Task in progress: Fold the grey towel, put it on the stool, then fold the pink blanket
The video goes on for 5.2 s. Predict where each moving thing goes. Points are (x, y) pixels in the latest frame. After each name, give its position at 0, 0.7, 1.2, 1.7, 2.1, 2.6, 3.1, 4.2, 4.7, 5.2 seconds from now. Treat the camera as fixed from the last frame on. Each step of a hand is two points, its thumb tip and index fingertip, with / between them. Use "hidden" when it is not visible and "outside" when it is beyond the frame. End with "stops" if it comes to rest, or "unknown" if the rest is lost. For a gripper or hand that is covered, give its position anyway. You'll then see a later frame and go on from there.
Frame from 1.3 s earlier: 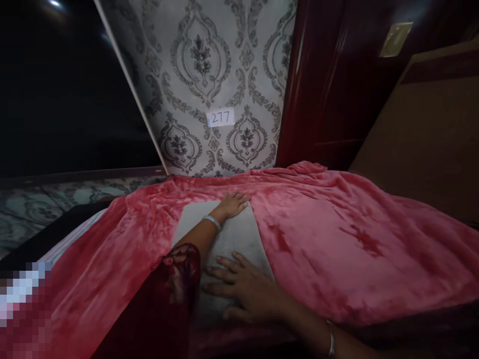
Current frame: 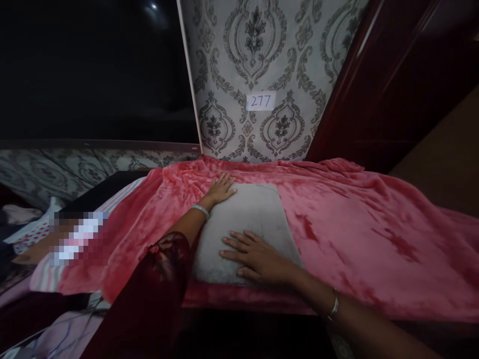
left hand: (235, 190)/(235, 180) (225, 230)/(233, 217) (217, 224)/(221, 212) (234, 300)/(240, 275) (224, 303)/(232, 279) (223, 302)/(232, 280) (220, 293)/(231, 276) (266, 295)/(271, 262) (274, 301)/(291, 275) (201, 220)/(197, 212)
right hand: (235, 277)/(220, 254) (217, 302)/(197, 279) (240, 263)/(224, 245) (243, 271)/(228, 251) (224, 264)/(207, 254) (215, 238)/(205, 224) (217, 220)/(211, 206) (248, 231)/(236, 214) (260, 191)/(260, 180) (295, 222)/(292, 214)

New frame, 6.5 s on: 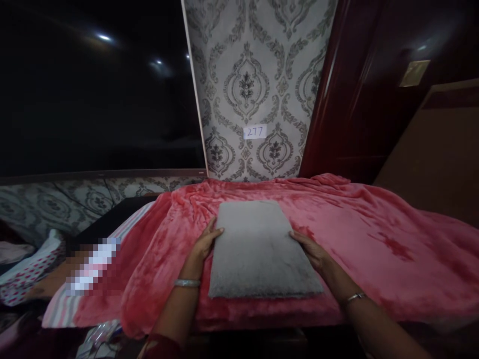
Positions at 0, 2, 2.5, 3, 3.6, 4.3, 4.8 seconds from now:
grey towel: (256, 242) (303, 221) outside hidden hidden hidden hidden
right hand: (287, 235)/(282, 234) (308, 221)/(302, 199) unknown

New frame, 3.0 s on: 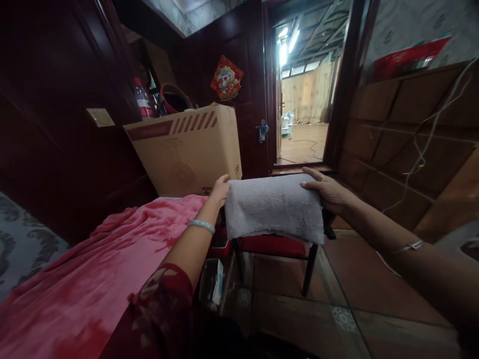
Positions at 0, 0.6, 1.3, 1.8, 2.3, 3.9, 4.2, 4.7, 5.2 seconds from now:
grey towel: (273, 195) (279, 199) (278, 204) (276, 199) (279, 201) stops
left hand: (233, 186)/(230, 173) (237, 181)/(241, 171) (264, 192)/(261, 174) (265, 201)/(258, 180) (269, 204)/(259, 174) (243, 218)/(235, 217) (243, 218)/(235, 219) (241, 211)/(238, 213) (238, 195)/(232, 206)
right hand: (299, 184)/(299, 168) (307, 182)/(305, 166) (290, 208)/(284, 176) (293, 211)/(286, 180) (288, 202)/(280, 177) (325, 218)/(314, 212) (317, 220)/(312, 218) (325, 203)/(323, 208) (321, 188)/(327, 201)

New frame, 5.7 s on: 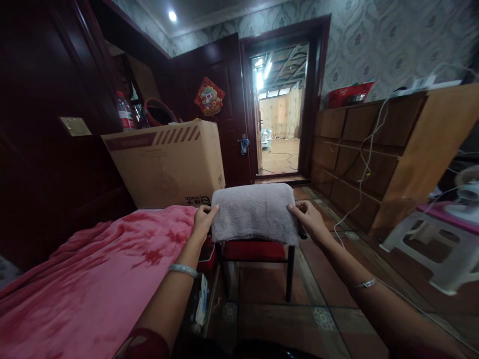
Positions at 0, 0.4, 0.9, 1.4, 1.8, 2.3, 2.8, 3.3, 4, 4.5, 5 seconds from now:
left hand: (220, 205)/(212, 211) (221, 207)/(212, 208) (169, 302)/(164, 284) unknown
right hand: (286, 205)/(293, 209) (283, 207)/(283, 207) (224, 318)/(219, 312) outside outside outside outside outside outside outside outside

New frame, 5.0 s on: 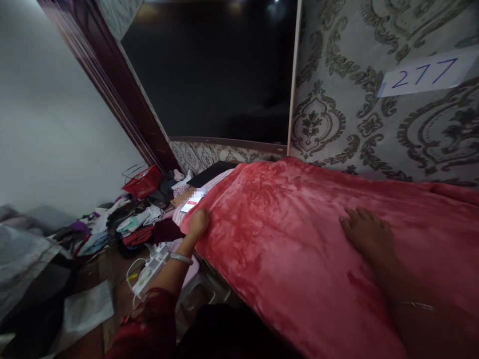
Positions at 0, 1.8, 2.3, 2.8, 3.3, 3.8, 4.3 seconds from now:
pink fleece blanket: (337, 244) (374, 285) (367, 279) (372, 280) (365, 272) (369, 258) hidden
left hand: (208, 212)/(208, 218) (196, 233)/(192, 240) (213, 208)/(212, 207) (231, 183)/(230, 188) (230, 183)/(225, 183) (374, 223)/(372, 205) (432, 253)/(433, 233)

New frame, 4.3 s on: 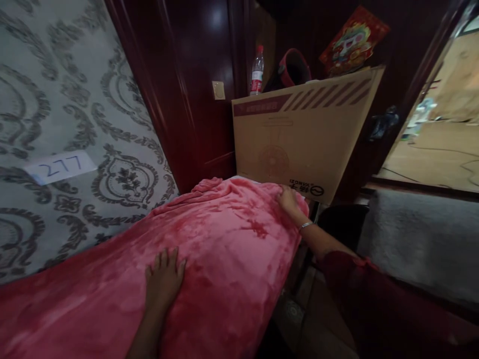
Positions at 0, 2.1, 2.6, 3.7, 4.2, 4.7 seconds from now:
left hand: (180, 262)/(174, 250) (179, 268)/(174, 254) (182, 270)/(175, 255) (179, 281)/(174, 263) (179, 279)/(178, 257) (182, 277)/(180, 251)

